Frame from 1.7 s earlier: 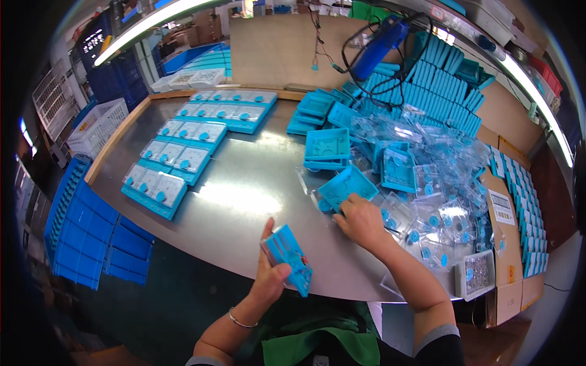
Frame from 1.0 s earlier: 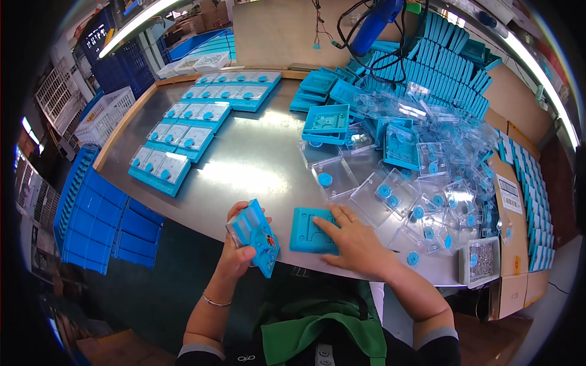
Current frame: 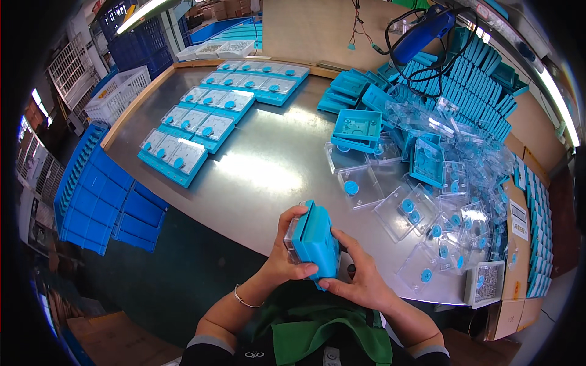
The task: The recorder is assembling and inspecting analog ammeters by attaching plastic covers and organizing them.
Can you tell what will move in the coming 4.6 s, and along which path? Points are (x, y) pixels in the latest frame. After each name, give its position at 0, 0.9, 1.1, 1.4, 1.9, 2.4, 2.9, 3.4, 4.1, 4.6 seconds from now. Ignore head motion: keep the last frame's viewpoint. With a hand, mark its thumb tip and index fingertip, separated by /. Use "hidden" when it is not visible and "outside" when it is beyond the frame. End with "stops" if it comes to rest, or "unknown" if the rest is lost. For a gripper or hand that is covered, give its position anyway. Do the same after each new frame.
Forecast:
blue ammeter with clear cover: (299, 238) (303, 241) (301, 179) (256, 133) (264, 109) stops
blue plastic back case: (319, 242) (320, 238) (311, 177) (260, 137) hidden hidden hidden hidden hidden hidden
blue ammeter with white dial: hidden hidden hidden hidden (536, 290) (537, 265) (381, 251) (377, 262) (388, 278) (354, 246)
small black screwdriver: hidden hidden hidden hidden hidden hidden (427, 283) (414, 268) (416, 272) hidden
left hand: (317, 270)/(302, 207) (325, 275)/(301, 204) (307, 205)/(297, 156) (253, 140)/(250, 117) (250, 135)/(251, 114) (309, 221)/(316, 201) (367, 251)/(373, 243) (370, 271)/(373, 260) (380, 288)/(383, 273) (344, 257)/(346, 241)
right hand: (323, 285)/(337, 231) (316, 281)/(338, 229) (336, 266)/(347, 221) (449, 265)/(458, 248) (520, 282)/(524, 287) (532, 272)/(540, 269) (413, 283)/(414, 272) (455, 245)/(451, 234) (441, 228)/(432, 225) (400, 289)/(409, 281)

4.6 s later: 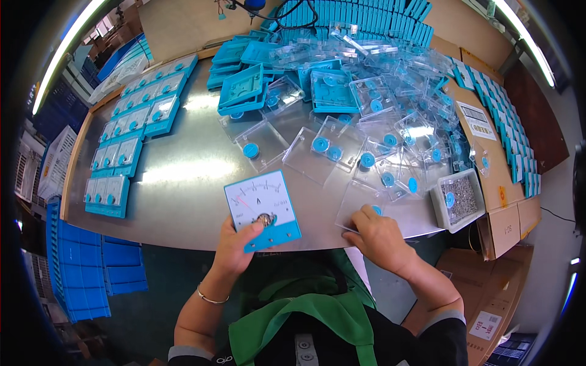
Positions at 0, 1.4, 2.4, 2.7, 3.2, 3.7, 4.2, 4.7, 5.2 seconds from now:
blue ammeter with white dial: (262, 210) (235, 205) (286, 222) (293, 222) (293, 222) (293, 223) (293, 228) (219, 212) (234, 211)
clear plastic cover: (361, 207) (298, 222) (285, 202) (293, 205) (293, 207) (290, 208) (290, 214) (305, 211) (301, 215)
round blue knob: (375, 211) (302, 234) (289, 216) (297, 218) (296, 218) (294, 218) (296, 225) (309, 223) (305, 227)
left hand: (260, 226)/(261, 207) (234, 218)/(234, 204) (249, 211)/(280, 206) (256, 212)/(289, 209) (254, 213)/(291, 211) (252, 216)/(293, 213) (253, 222)/(292, 215) (210, 223)/(223, 211) (226, 223)/(237, 211)
right hand: (346, 237)/(353, 225) (313, 245)/(304, 215) (302, 229)/(290, 192) (309, 231)/(298, 195) (308, 232)/(297, 198) (303, 232)/(295, 198) (307, 239)/(294, 205) (319, 235)/(312, 202) (315, 238)/(306, 211)

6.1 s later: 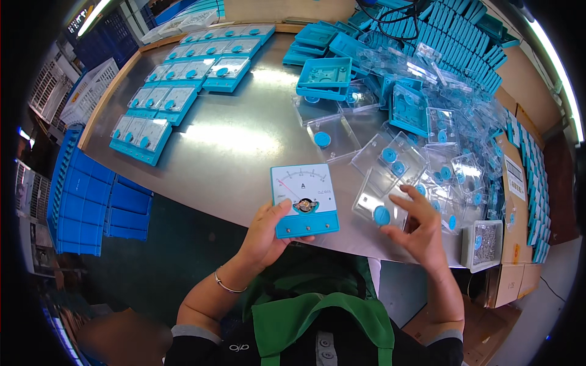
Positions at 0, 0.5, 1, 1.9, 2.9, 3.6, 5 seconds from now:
blue ammeter with white dial: (304, 200) (341, 219) (345, 220) (342, 220) (342, 217) (345, 226) (337, 222)
clear plastic cover: (382, 200) (348, 200) (349, 202) (346, 208) (343, 208) (346, 218) (340, 212)
round blue knob: (382, 215) (350, 213) (349, 213) (345, 224) (342, 227) (344, 235) (336, 228)
left hand: (290, 204)/(306, 198) (304, 200)/(338, 205) (306, 202)/(340, 207) (317, 211)/(339, 209) (328, 230)/(333, 206) (330, 235)/(340, 217) (328, 235)/(331, 210)
right hand: (381, 235)/(389, 201) (358, 229)/(357, 193) (356, 230)/(355, 196) (353, 240)/(351, 200) (359, 240)/(369, 211) (346, 249)/(364, 199) (359, 224)/(359, 189)

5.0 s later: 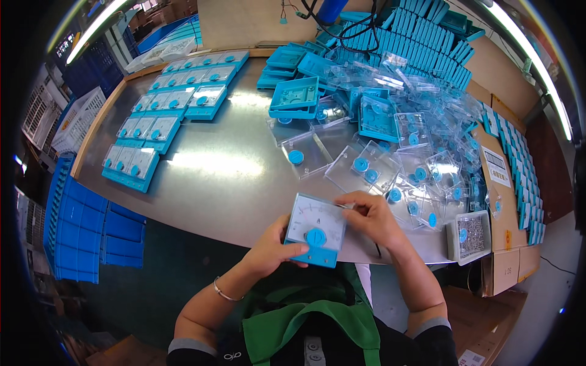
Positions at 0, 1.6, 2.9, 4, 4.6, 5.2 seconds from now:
blue ammeter with white dial: (315, 231) (300, 209) stops
clear plastic cover: (318, 222) (325, 225) (313, 251) (328, 266) (323, 291) (285, 282)
round blue knob: (316, 238) (333, 223) (322, 232) (335, 255) (326, 283) (317, 259)
small black screwdriver: (377, 249) (380, 257) (369, 264) (371, 271) (359, 281) (349, 290)
left hand: (308, 245)/(310, 222) (291, 228)/(283, 191) (316, 233)/(317, 222) (328, 256)/(322, 245) (324, 285)/(315, 273) (280, 271)/(278, 263)
right hand: (337, 232)/(334, 199) (347, 230)/(334, 238) (342, 228)/(329, 245) (340, 241)/(336, 260) (328, 267)/(330, 281) (325, 251)/(316, 257)

